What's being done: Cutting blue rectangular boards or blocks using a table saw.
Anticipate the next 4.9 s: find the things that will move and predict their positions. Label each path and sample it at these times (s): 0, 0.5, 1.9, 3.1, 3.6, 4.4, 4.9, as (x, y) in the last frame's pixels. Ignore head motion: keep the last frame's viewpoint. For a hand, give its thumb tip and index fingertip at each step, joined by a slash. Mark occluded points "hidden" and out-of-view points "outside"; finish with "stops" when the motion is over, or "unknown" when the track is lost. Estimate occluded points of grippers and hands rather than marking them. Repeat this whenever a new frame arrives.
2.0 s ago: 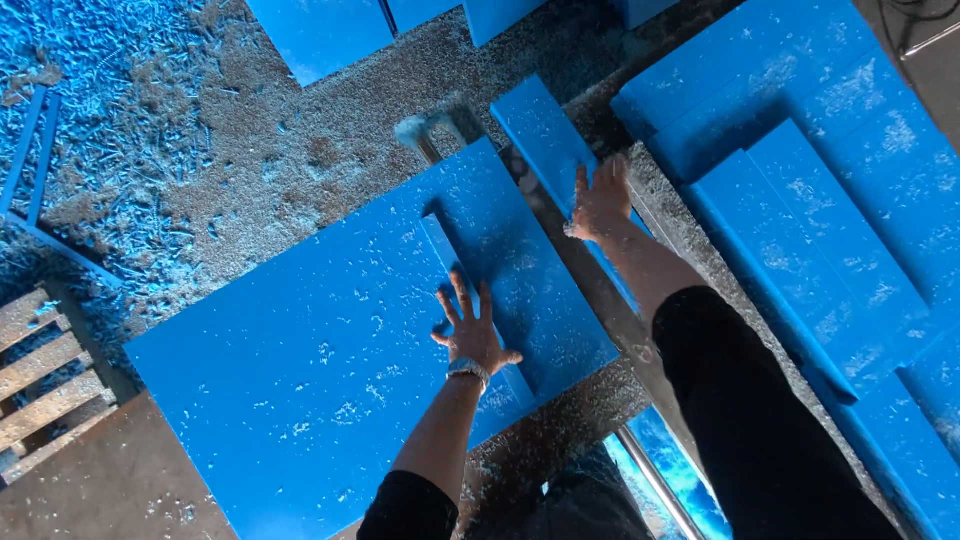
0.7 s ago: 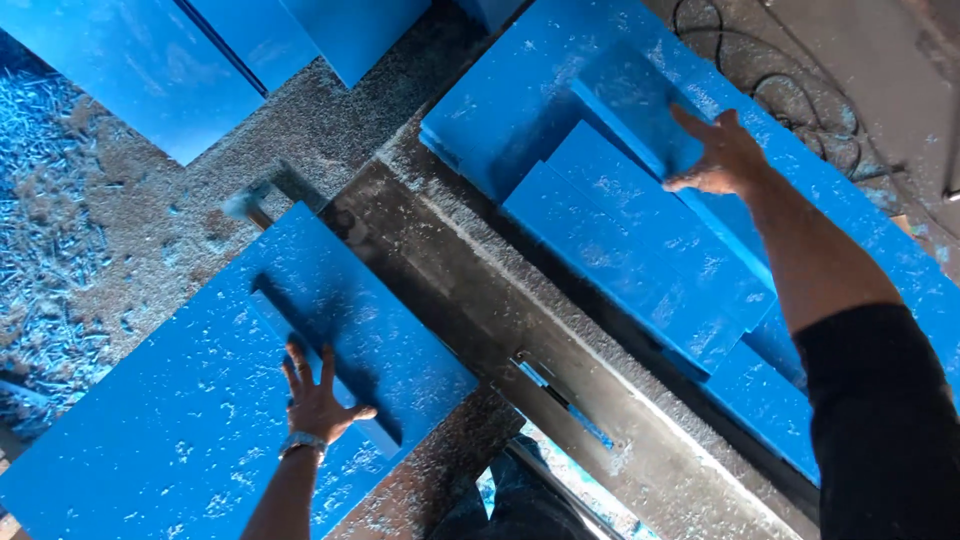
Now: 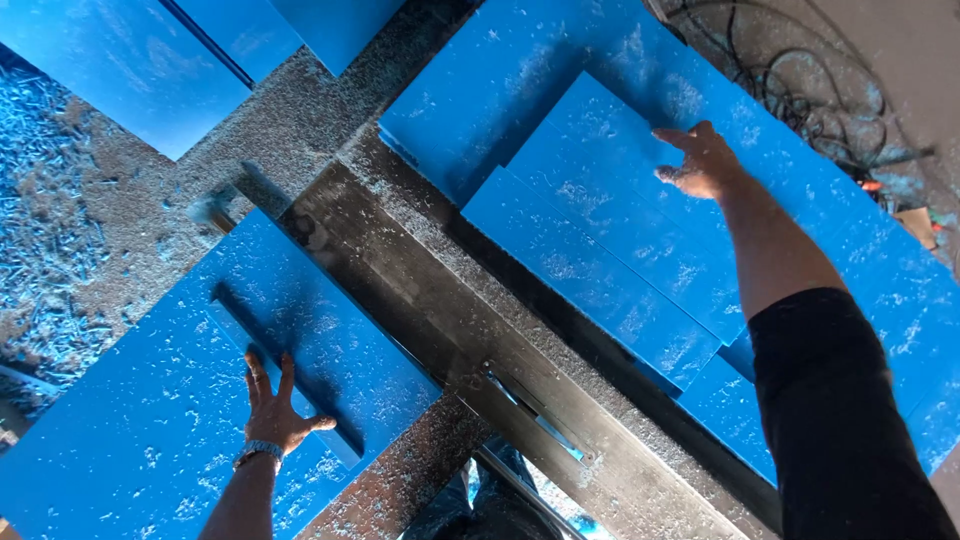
large blue board: (202, 413) (202, 413) (202, 413) (279, 404) (249, 410) (257, 429) (264, 430)
cut blue rectangular strip: (675, 202) (669, 179) (686, 187) hidden hidden hidden hidden
rusty metal sliding saw table: (127, 503) (127, 503) (127, 503) outside outside outside outside
left hand: (336, 426)/(285, 357) (565, 332)/(536, 296) (444, 391)/(461, 369) (229, 359)/(188, 336) (248, 316)/(209, 283) (228, 343)/(175, 320) (236, 363)/(178, 341)
right hand: (658, 184)/(655, 133) (707, 224)/(741, 190) (706, 438)/(751, 367) (459, 463)/(500, 463) (398, 484)/(436, 494) (464, 506)/(456, 498) (506, 483)/(488, 451)

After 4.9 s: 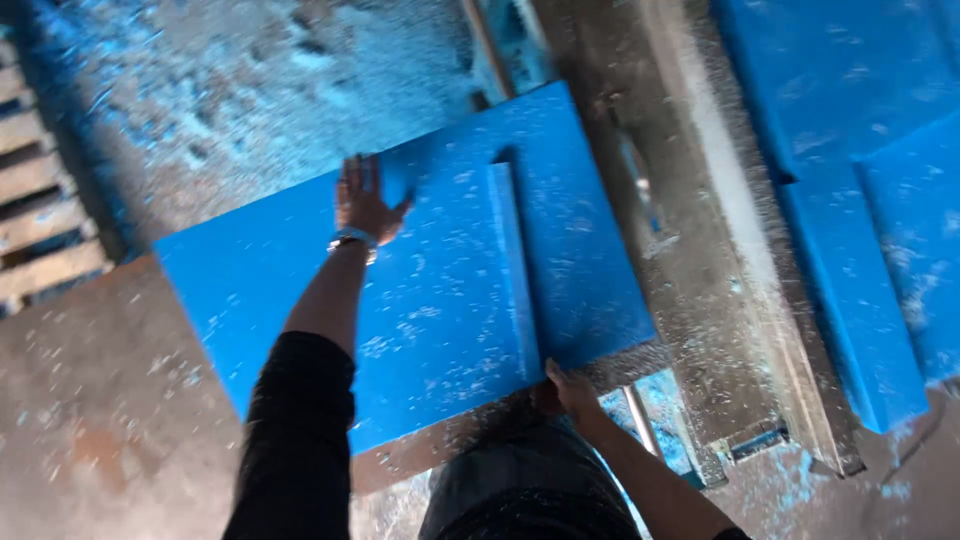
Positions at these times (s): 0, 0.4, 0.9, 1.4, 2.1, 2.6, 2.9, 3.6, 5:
large blue board: (420, 262) (410, 276) (407, 288) (410, 312) (449, 332) (486, 311) (492, 312) (440, 320) (423, 319)
rusty metal sliding saw table: (285, 353) (293, 360) (287, 366) (284, 388) (249, 407) stops
left hand: (412, 201)/(371, 162) (368, 309)/(332, 285) (283, 337)/(218, 341) (271, 365)/(213, 371) (578, 331)/(562, 274) (599, 352)/(589, 269) (597, 346)/(587, 268) (446, 344)/(444, 349) (257, 362)/(230, 372)
right hand: (555, 390)/(545, 362) (572, 366)/(570, 361) (553, 386)/(570, 371) (560, 389)/(569, 416) (600, 214)/(627, 182) (676, 329)/(689, 320) (623, 175)/(614, 159) (633, 390)/(623, 409) (615, 411)/(624, 366)

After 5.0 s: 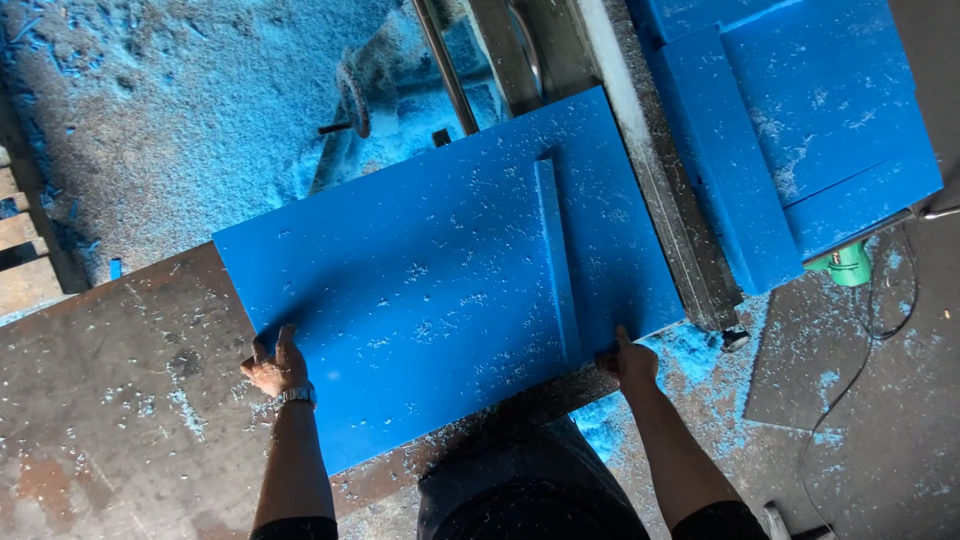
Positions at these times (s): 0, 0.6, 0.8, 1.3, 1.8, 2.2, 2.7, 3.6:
large blue board: (458, 278) (470, 272) (473, 271) (490, 278) (483, 274) (483, 276) (492, 277) (492, 273)
narrow blue push stick: (558, 262) (558, 262) (571, 255) (676, 362) (746, 427) (753, 421) (749, 420) (743, 414)
rusty metal sliding saw table: (255, 382) (255, 382) (255, 382) (255, 382) (273, 367) (270, 371) (272, 382) (270, 379)
left hand: (291, 322)/(260, 335) (311, 326)/(277, 326) (369, 327)/(310, 318) (532, 380)/(510, 331) (546, 386)/(513, 332) (539, 386)/(512, 331) stops
right hand: (618, 385)/(625, 343) (621, 322)/(633, 333) (561, 324)/(598, 309) (681, 421)/(682, 418) (764, 492)/(772, 496) (768, 482)/(780, 489) (763, 480)/(776, 491) (756, 475)/(769, 482)

